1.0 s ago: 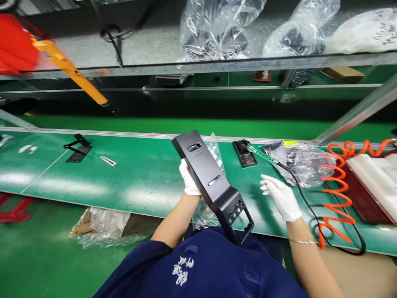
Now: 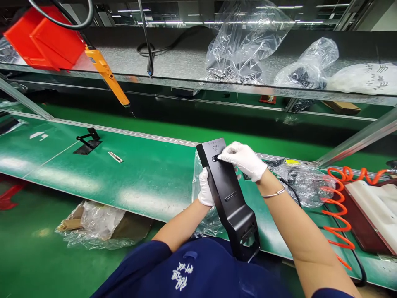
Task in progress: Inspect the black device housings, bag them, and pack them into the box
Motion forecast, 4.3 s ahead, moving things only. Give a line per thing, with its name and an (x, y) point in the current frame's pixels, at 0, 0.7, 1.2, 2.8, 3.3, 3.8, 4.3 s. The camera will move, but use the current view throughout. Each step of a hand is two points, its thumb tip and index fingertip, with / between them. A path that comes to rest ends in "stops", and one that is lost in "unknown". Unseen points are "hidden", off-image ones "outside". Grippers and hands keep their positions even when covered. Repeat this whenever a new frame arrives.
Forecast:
black device housing: (228, 197) (226, 198) (229, 203) (232, 204) (237, 196) (276, 200) (313, 205)
left hand: (206, 166)/(222, 161) (207, 173)/(227, 165) (201, 174)/(219, 170) (198, 175)/(220, 163) (217, 181)/(227, 173) unknown
right hand: (215, 156)/(225, 161) (212, 157)/(212, 151) unknown

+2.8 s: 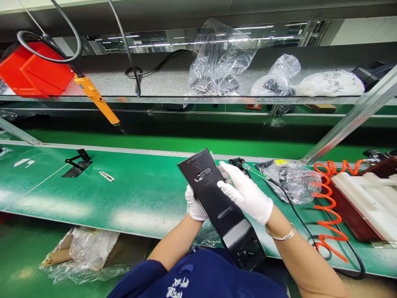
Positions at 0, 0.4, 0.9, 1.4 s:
black device housing: (222, 209) (227, 200) (263, 200) (298, 200)
left hand: (187, 185)/(209, 171) (205, 188)/(216, 179) unknown
right hand: (220, 186)/(216, 166) (225, 178)/(227, 160) (266, 208)/(263, 183) outside

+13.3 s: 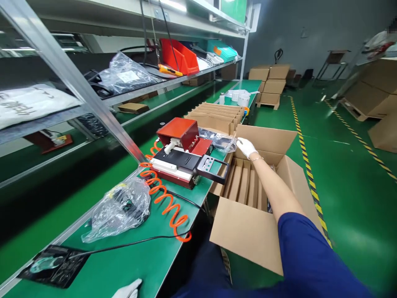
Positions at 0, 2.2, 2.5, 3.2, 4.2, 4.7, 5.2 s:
black device housing: (189, 163) (189, 163) (189, 163) hidden outside hidden hidden
bagged black housing: (218, 140) hidden (260, 182) (255, 194) stops

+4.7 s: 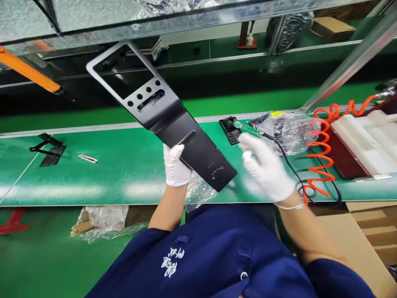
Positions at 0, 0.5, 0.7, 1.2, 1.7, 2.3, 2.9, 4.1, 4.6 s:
black device housing: (169, 123) (173, 128) (175, 126) (169, 125) (171, 122) (177, 124) (172, 123) hidden hidden
left hand: (187, 144)/(180, 130) (187, 149)/(175, 133) (190, 146)/(175, 130) (196, 140)/(172, 124) (196, 143)/(175, 124) (192, 141)/(180, 126) (197, 142)/(171, 126) unknown
right hand: (241, 153)/(238, 133) (218, 164)/(220, 159) (226, 161)/(223, 155) (212, 170)/(220, 151) (217, 167)/(222, 150) (230, 159)/(225, 151) (217, 171)/(224, 147) (225, 181)/(219, 186) (228, 184)/(221, 186)

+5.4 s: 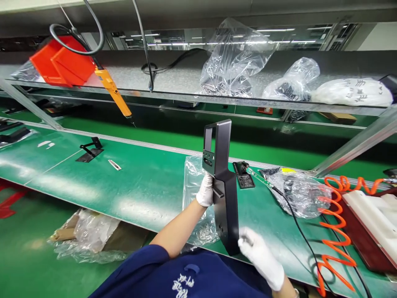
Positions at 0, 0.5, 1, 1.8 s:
black device housing: (222, 184) (240, 200) (244, 195) (250, 189)
left hand: (213, 165)/(220, 169) (229, 181)/(234, 180) unknown
right hand: (239, 232)/(240, 236) (243, 161)/(243, 177) (289, 173)/(262, 171) (288, 215)/(319, 187)

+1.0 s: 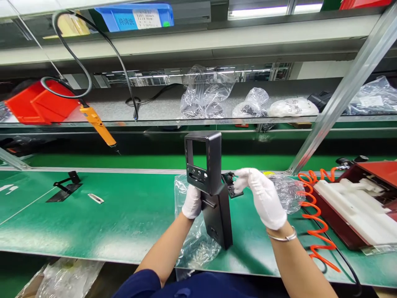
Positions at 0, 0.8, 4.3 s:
black device housing: (229, 200) (235, 194) hidden
empty clear plastic bag: (194, 228) (194, 228) (176, 185)
right hand: (251, 172)/(236, 175) (264, 208)/(277, 179) unknown

